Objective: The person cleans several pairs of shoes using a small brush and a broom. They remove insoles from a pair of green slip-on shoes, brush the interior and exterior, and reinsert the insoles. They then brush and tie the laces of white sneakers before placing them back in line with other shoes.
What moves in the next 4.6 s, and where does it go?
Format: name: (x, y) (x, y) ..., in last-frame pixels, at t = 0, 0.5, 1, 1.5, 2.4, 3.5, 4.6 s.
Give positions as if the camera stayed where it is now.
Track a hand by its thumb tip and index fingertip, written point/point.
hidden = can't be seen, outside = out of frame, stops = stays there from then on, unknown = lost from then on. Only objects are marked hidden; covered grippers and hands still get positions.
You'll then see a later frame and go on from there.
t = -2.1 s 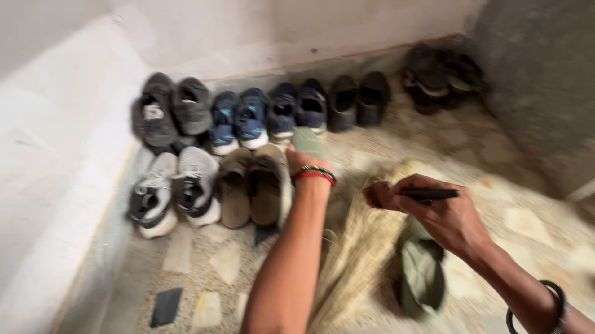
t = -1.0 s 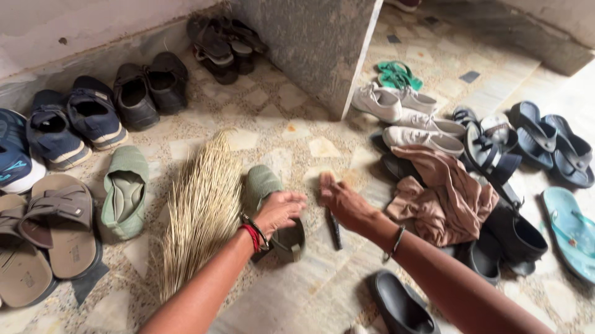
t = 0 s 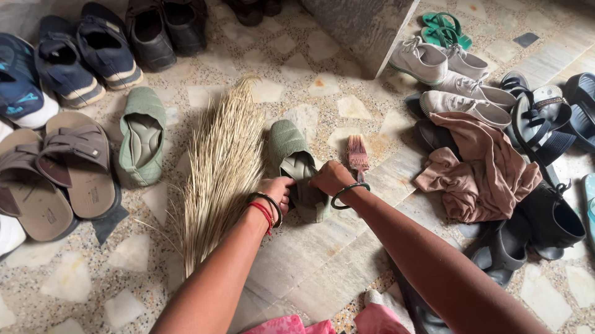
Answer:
green slip-on shoe: (297, 170) (293, 167) (305, 194) (300, 146) (308, 119) (330, 117) (330, 88)
green insole with beige underside: (297, 171) (299, 175) (320, 192) (332, 172) (358, 112) (359, 96) (365, 106)
left hand: (292, 179)/(285, 185) (290, 162)/(286, 170) (286, 186)/(286, 191) (304, 177)/(296, 168) (280, 141)/(286, 133) (312, 132)/(316, 141) (285, 133)/(280, 137)
right hand: (311, 185)/(323, 183) (298, 181)/(316, 190) (328, 178)/(333, 185) (348, 167)/(346, 170) (326, 82)/(317, 104) (318, 140)/(353, 114) (348, 138)/(373, 112)

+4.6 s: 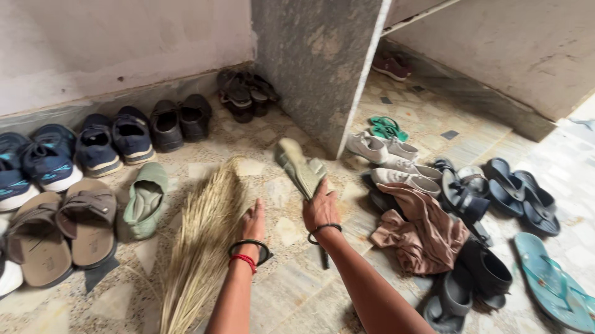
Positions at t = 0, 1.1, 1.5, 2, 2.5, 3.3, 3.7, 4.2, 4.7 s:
green slip-on shoe: (297, 167) (297, 179) (293, 187) (295, 191) (276, 222) (282, 244) (310, 248) (307, 245) (268, 238)
green insole with beige underside: (318, 176) (318, 172) (315, 177) (318, 178) (316, 191) stops
small paintbrush with black handle: (324, 252) (324, 252) (324, 252) (324, 252) (323, 238) (335, 208) (360, 182) (313, 222) (282, 237)
left hand: (259, 196)/(257, 203) (270, 198)/(269, 205) (271, 199)/(269, 204) (275, 204)/(272, 209) (279, 244)/(269, 234) (288, 248)/(284, 244) (290, 223)/(292, 215) (311, 264)/(304, 283) (264, 263)/(257, 257)
right hand: (310, 203)/(328, 183) (322, 191)/(303, 169) (318, 198)/(299, 184) (314, 206)/(312, 180) (324, 244)/(317, 238) (330, 207)/(333, 204) (351, 178)/(356, 177) (307, 223)/(307, 221) (277, 239)/(277, 237)

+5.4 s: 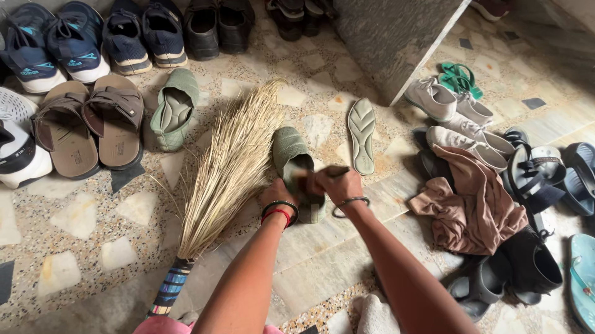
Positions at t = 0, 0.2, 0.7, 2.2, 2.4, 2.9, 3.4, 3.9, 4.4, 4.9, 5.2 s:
small paintbrush with black handle: (318, 178) (333, 163) (324, 174) (308, 164) (309, 169) (303, 163) (309, 170) (309, 184) (308, 165) (308, 163) (309, 185)
left hand: (294, 195)/(283, 187) (295, 197)/(283, 189) (300, 192)/(286, 189) (287, 188)/(285, 160) (290, 195)/(281, 160) (291, 197)/(279, 164) (295, 197)/(278, 170) (291, 192)/(281, 172) (296, 194)/(285, 176) (288, 187)/(285, 187) (289, 202)/(284, 187)
right hand: (320, 172)/(319, 173) (330, 165)/(326, 168) (325, 170)/(321, 173) (308, 165)/(311, 156) (317, 180)/(310, 170) (310, 170)/(298, 165) (328, 176)/(329, 176) (323, 165)/(333, 170) (316, 176)/(306, 173) (300, 173)/(308, 170) (327, 183)/(329, 182)

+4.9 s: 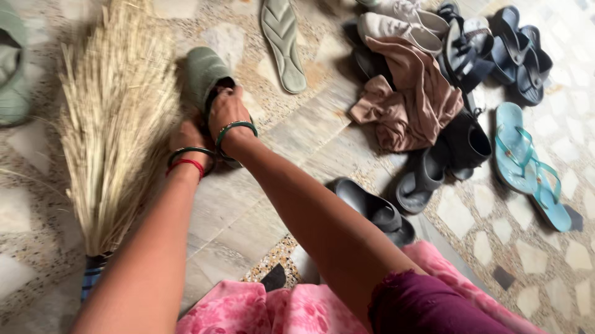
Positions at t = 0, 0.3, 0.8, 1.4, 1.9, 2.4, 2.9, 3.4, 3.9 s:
green slip-on shoe: (212, 93) (224, 108) (221, 110) (220, 112) (230, 108) (206, 52) (204, 42) (217, 97) (208, 88)
small paintbrush with black handle: (226, 91) (231, 119) (231, 103) (230, 80) (271, 49) (308, 28) outside (287, 88) (290, 63)
left hand: (214, 125)/(210, 125) (219, 142)/(207, 126) (218, 138)/(211, 121) (204, 107)/(194, 105) (187, 72)/(201, 74) (221, 55)/(227, 65) (185, 51)/(193, 40) (178, 99)/(201, 93) (194, 91)/(195, 91)
right hand: (221, 105)/(232, 100) (254, 112)/(258, 110) (229, 105)/(225, 101) (239, 79)/(259, 76) (294, 39)/(295, 40) (338, 10)/(333, 19) outside (293, 60)/(289, 69) (320, 48)/(307, 51)

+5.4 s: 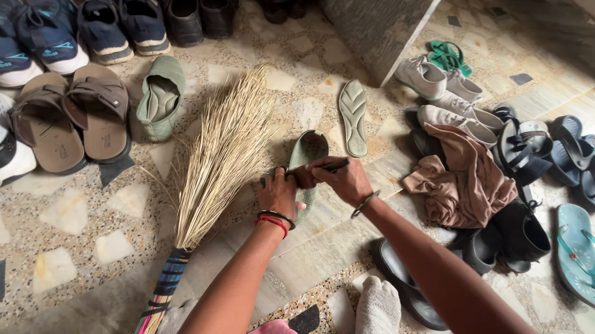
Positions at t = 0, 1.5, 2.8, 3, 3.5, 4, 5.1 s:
green slip-on shoe: (305, 172) (337, 155) (293, 144) stops
green insole with beige underside: (353, 117) (353, 117) (358, 118) (332, 161) (335, 187) (330, 188) (330, 189)
small paintbrush with black handle: (318, 171) (426, 88) (384, 157) (343, 169) (326, 205) (335, 197) (360, 195)
left hand: (303, 206)/(290, 186) (321, 146)/(326, 145) (317, 145)/(320, 149) (323, 179)/(324, 181) (296, 207)/(293, 200) (292, 212)/(287, 201) (295, 214)/(293, 214)
right hand: (319, 170)/(316, 165) (417, 89)/(422, 83) (348, 149)/(351, 155) (337, 170)/(340, 172) (326, 213)/(325, 205) (338, 202)/(329, 195) (352, 199)/(344, 194)

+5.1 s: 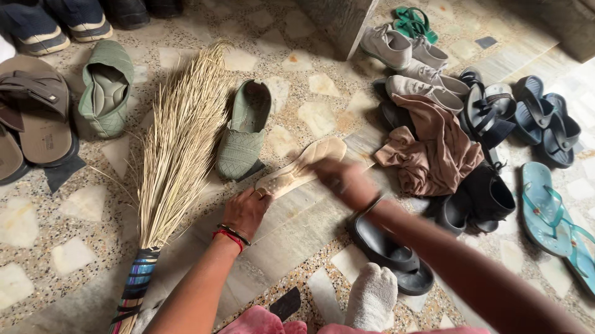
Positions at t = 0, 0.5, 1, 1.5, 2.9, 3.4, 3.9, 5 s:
green insole with beige underside: (299, 169) (303, 165) (301, 170) (247, 150) (248, 202) (271, 175) (311, 82) (290, 67)
small paintbrush with black handle: (327, 173) (294, 187) (334, 152) (282, 181) (321, 115) (339, 120) (347, 123) (347, 123)
left hand: (266, 198)/(264, 199) (267, 196)/(264, 198) (260, 197)/(267, 195) (211, 107)/(218, 94) (232, 120)/(226, 114) (265, 110)/(261, 104) (284, 27)/(276, 4) (248, 128)/(249, 114)
right hand: (321, 177)/(313, 173) (306, 188)/(298, 185) (335, 153)/(326, 153) (297, 189)/(286, 189) (320, 112)/(315, 107) (328, 113)/(323, 104) (311, 76)/(317, 76) (290, 72)/(309, 74)

